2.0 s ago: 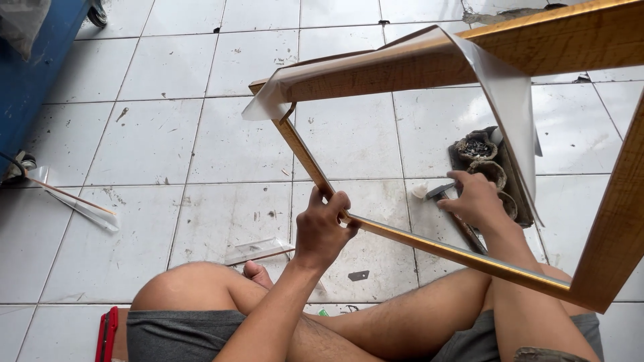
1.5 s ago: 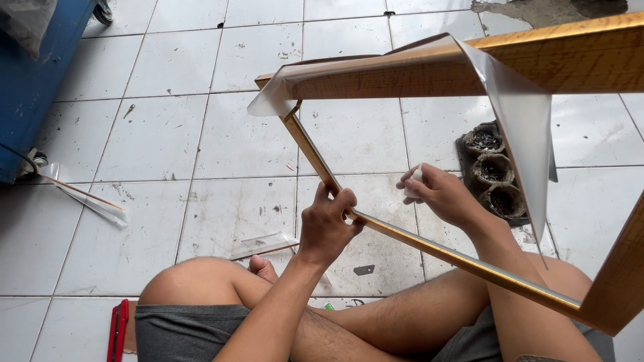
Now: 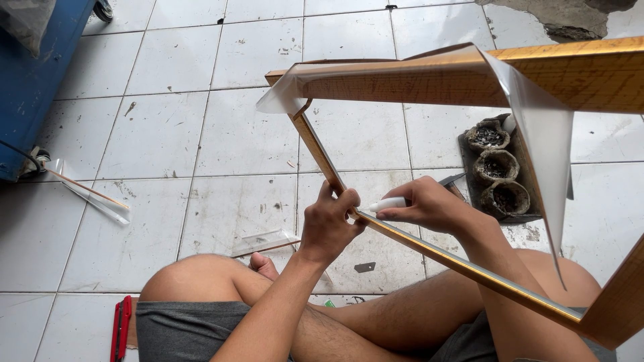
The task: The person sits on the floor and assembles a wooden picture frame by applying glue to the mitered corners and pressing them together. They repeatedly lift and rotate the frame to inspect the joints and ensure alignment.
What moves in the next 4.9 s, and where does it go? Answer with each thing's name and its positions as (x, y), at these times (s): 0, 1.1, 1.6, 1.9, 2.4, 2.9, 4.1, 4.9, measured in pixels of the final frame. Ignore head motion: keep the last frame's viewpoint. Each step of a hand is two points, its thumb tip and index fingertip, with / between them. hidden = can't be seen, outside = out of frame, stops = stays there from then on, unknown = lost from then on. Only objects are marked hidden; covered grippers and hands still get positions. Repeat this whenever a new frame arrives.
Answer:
gold wooden picture frame: (463, 176) (437, 124) (407, 91) (400, 82) (389, 99) (380, 104) (378, 111) (387, 124)
small white glue bottle: (390, 205) (416, 182) hidden hidden hidden hidden hidden hidden
left hand: (361, 216)/(354, 206) (362, 212)/(350, 201) (359, 207)/(342, 195) (361, 212)/(341, 193) (379, 229)/(348, 192) (389, 233)/(358, 182) (387, 233)/(364, 172) (268, 170)/(289, 184)
right hand: (381, 216)/(378, 208) (413, 189)/(413, 174) (385, 214)/(383, 180) (371, 198)/(358, 196) (380, 184)/(365, 187) (389, 179)/(374, 183) (393, 172)/(381, 176) (403, 170)/(392, 172)

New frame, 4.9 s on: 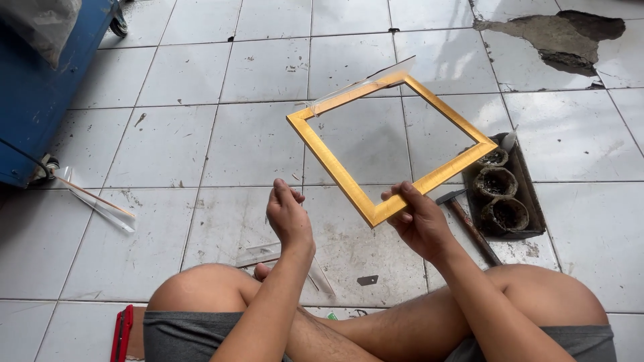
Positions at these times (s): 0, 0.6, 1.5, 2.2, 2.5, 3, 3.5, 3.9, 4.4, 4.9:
gold wooden picture frame: (390, 141) (365, 141) (369, 126) (345, 157) (333, 151) (331, 151) (341, 143) (362, 144) (336, 159) (303, 188)
left hand: (275, 182)/(296, 196) (301, 180)/(329, 193) (281, 182)/(326, 190) (282, 190)/(321, 193) (275, 188)/(314, 193) (273, 188)/(314, 192) (277, 188)/(320, 193) (261, 185)/(252, 187) (383, 251)/(375, 247) (379, 226)/(369, 238)
right hand: (406, 185)/(395, 187) (395, 189)/(378, 198) (409, 179)/(381, 197) (395, 182)/(373, 196) (381, 195)/(364, 195) (386, 196)/(361, 207) (397, 188)/(371, 194) (419, 173)/(395, 181) (415, 175)/(391, 191) (418, 167)/(370, 188)

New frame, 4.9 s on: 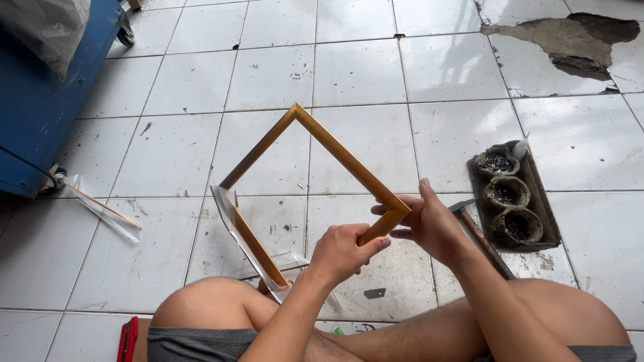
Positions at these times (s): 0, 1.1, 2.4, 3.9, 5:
gold wooden picture frame: (307, 199) (311, 190) (277, 201) (380, 135) (384, 131)
left hand: (385, 239)/(375, 251) (378, 250)/(369, 251) (362, 221)/(356, 227) (363, 201)/(353, 195) (311, 200)/(318, 203)
right hand: (425, 178)/(376, 199) (452, 188)/(418, 188) (410, 197)/(405, 195) (412, 190)/(405, 184) (407, 193)/(403, 185)

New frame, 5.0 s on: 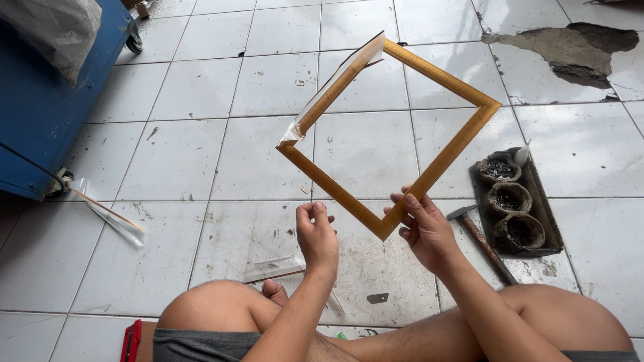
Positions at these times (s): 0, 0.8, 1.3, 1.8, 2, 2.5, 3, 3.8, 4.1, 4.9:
gold wooden picture frame: (387, 136) (345, 136) (303, 175) (303, 185) stops
small white glue bottle: hidden (429, 217) (429, 217) (411, 215) (402, 229) (400, 241) (401, 238) (401, 235) (400, 235) (420, 204)
left hand: (316, 203)/(322, 206) (391, 226)/(367, 194) (331, 203)/(328, 204) (320, 217)/(302, 220) stops
right hand: (410, 197)/(407, 190) (358, 231)/(367, 231) (445, 229)/(449, 202) (403, 222)/(402, 218) (398, 242)/(400, 245) (391, 251)/(393, 252) (390, 248)/(393, 247) (394, 248)/(392, 239) (394, 248)/(392, 237) (418, 209)/(420, 199)

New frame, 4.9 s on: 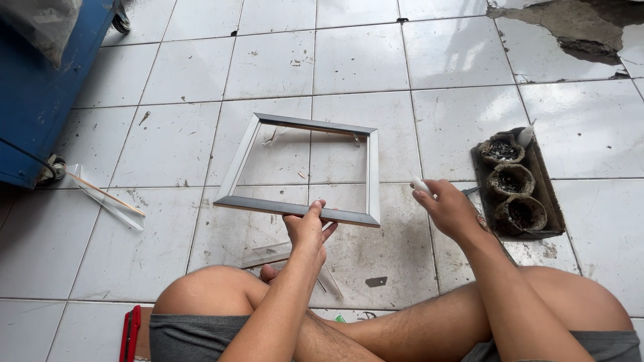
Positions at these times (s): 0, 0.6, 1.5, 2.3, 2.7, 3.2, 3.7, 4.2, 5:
gold wooden picture frame: (303, 170) (302, 173) (315, 157) (390, 117) (470, 112) (388, 150) stops
small white glue bottle: (422, 188) (430, 215) (430, 215) (430, 215) hidden hidden hidden hidden hidden
left hand: (320, 203)/(302, 206) (320, 202)/(298, 208) (334, 194)/(317, 192) (367, 197)/(374, 168) (323, 187)/(338, 192) (354, 188)/(352, 194) (350, 187)/(348, 195) stops
right hand: (418, 194)/(421, 183) (458, 208)/(454, 174) (431, 181)/(412, 199) (419, 204)/(383, 183) (508, 164)/(466, 165) (465, 168)/(439, 172) (453, 164)/(432, 168) (447, 165)/(431, 168) (446, 165)/(430, 167)

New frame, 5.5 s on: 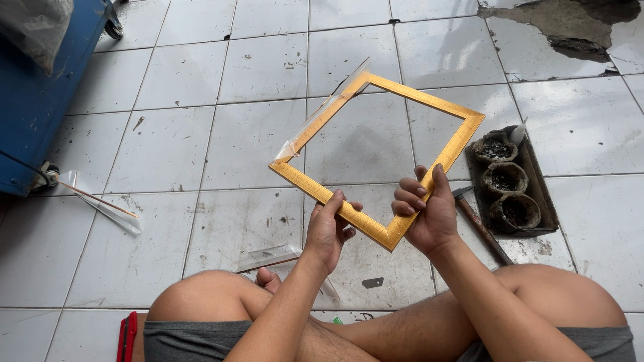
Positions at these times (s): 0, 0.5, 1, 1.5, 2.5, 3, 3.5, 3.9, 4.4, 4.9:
gold wooden picture frame: (378, 156) (380, 147) (386, 134) (384, 136) (384, 143) (381, 157) (393, 163) (393, 160) (393, 161) (393, 153)
left hand: (341, 191)/(340, 199) (341, 190)/(339, 198) (336, 187)/(341, 200) (327, 183)/(339, 199) (342, 192)/(342, 198) (347, 191)/(345, 196) (389, 216)/(380, 222) (386, 213)/(380, 226) (399, 226)/(383, 225) (382, 211)/(380, 224)

